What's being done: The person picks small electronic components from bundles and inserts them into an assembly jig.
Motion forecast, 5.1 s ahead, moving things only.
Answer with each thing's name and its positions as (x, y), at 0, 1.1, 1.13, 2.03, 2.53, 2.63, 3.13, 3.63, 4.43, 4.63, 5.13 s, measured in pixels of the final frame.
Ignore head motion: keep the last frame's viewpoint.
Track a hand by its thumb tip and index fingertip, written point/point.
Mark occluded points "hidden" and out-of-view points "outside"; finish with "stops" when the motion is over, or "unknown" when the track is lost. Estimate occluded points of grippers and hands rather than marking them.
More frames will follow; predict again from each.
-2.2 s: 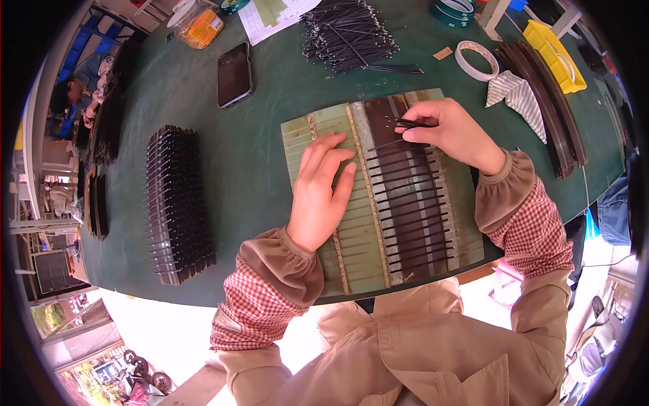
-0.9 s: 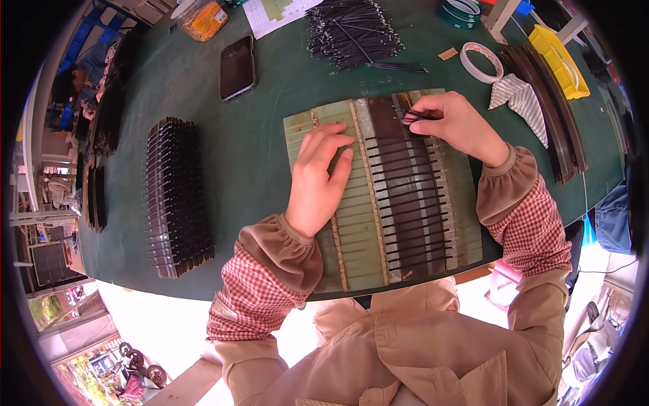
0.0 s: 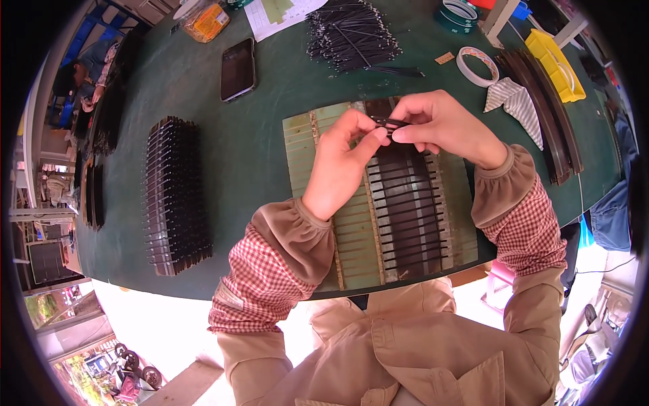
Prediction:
bundle of thin black components: (391, 125) (407, 101) (398, 105) (409, 108) (412, 105) (412, 107) (429, 96) (395, 109) (400, 103) (406, 103) (421, 112)
left hand: (378, 136)/(380, 129) (357, 138)/(358, 122) (362, 136)/(363, 121) (343, 140)/(347, 127) (338, 138)/(348, 121) (339, 139)/(350, 121) (344, 149)/(362, 123) (373, 122)/(371, 122) (341, 130)/(343, 120) (339, 136)/(351, 119) (340, 159)/(366, 130)
right hand: (399, 133)/(396, 132) (413, 109)/(408, 102) (406, 114)/(401, 109) (403, 117)/(400, 112) (406, 116)/(403, 110) (405, 117)/(403, 111) (417, 103)/(415, 91) (395, 117)/(394, 115) (400, 109)/(396, 105) (399, 112)/(396, 105) (413, 122)/(417, 114)

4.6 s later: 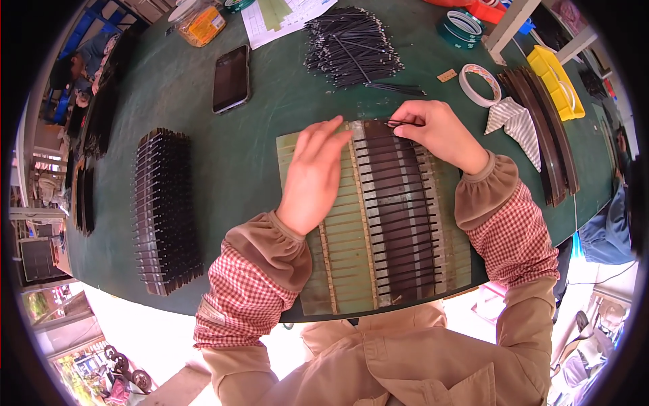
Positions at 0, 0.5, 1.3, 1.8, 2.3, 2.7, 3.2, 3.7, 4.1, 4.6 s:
bundle of thin black components: (404, 124) (420, 135) (396, 129) (409, 117) (400, 114) (401, 115) (434, 74) (390, 57) hidden hidden
green tape roll: (288, 326) (288, 326) (288, 326) (288, 326) (288, 326) (288, 326) (288, 326) (288, 326) (303, 332) (388, 343)
left hand: (334, 158)/(347, 141) (333, 181)/(362, 154) (367, 141)/(364, 142) (346, 139)/(345, 133) (336, 145)/(338, 136) (335, 151)/(345, 132) (312, 175)/(312, 141) (265, 326)/(258, 317) (277, 314)/(281, 310) (382, 326)/(381, 323)
right hand: (396, 133)/(394, 126) (411, 146)/(415, 137) (396, 138)/(392, 139) (396, 125)/(393, 121) (392, 125)/(391, 119) (394, 125)/(393, 119) (426, 87)/(425, 80) (403, 63)/(399, 58) (440, 112)/(431, 103) (425, 290)/(413, 284)

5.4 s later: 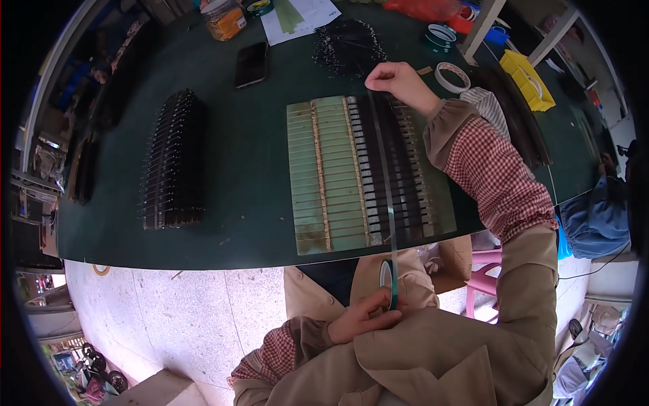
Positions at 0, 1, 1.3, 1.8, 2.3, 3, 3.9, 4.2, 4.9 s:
right hand: (369, 78)/(370, 80) (373, 105)/(360, 98) (383, 115)/(364, 106) (390, 123)/(365, 112) (392, 130)/(365, 116) (396, 150)/(366, 135) (398, 172)/(372, 153) (405, 172)/(372, 155) (406, 194)/(373, 175)

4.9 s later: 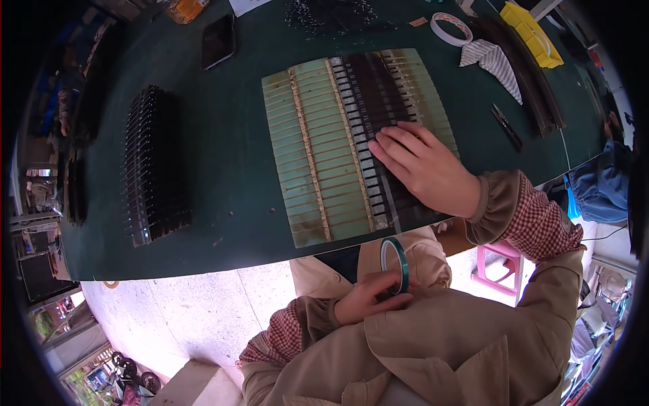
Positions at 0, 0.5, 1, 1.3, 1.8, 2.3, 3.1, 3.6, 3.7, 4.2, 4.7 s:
black thread snips: (507, 127) (507, 127) (507, 127) (507, 127) (507, 127) (507, 127) (507, 127) (507, 127) (507, 127) (502, 122) (418, 214)
right hand: (411, 163)/(372, 146) (412, 172)/(379, 153) (409, 196)/(386, 169) (411, 204)/(389, 178) (414, 223)/(388, 195) (417, 228)/(393, 208) (428, 179)/(431, 171) (428, 181)/(433, 173) (438, 170)/(442, 161) (495, 123)/(497, 114) (432, 220)/(418, 207)

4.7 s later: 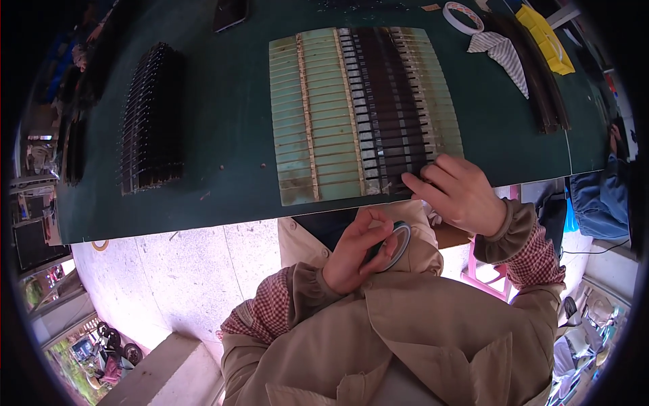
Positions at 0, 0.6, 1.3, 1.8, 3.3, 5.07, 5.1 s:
green tape roll: (391, 247) (392, 244) (399, 245) (404, 242) (408, 242) (414, 246) (413, 246)
black thread snips: (413, 186) (500, 134) (496, 120) stops
left hand: (385, 221)/(389, 223) (394, 232)/(392, 232) (408, 244)/(411, 241) (413, 279)/(422, 264) (409, 282)/(427, 263) (425, 286)/(427, 268) (424, 285)/(427, 268)
right hand: (427, 197)/(414, 179) (490, 141)/(496, 122) (472, 39)/(470, 41) (384, 32)/(383, 31) (386, 37)/(390, 31) (426, 55)/(396, 40) (425, 61)/(395, 45)

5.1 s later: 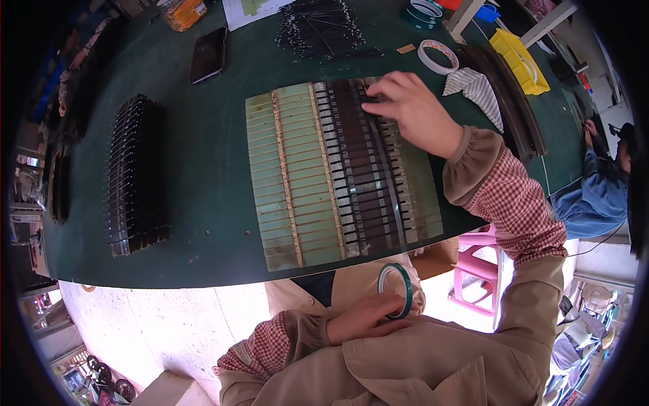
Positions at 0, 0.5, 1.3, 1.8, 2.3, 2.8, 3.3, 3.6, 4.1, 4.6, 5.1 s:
right hand: (400, 110)/(371, 97) (405, 134)/(371, 117) (409, 153)/(373, 136) (414, 155)/(388, 141) (391, 154)/(392, 147) (384, 144)/(381, 133) (415, 161)/(386, 144) (416, 173)/(384, 154) (410, 189)/(379, 167) (418, 196)/(391, 169) (409, 216)/(386, 188)

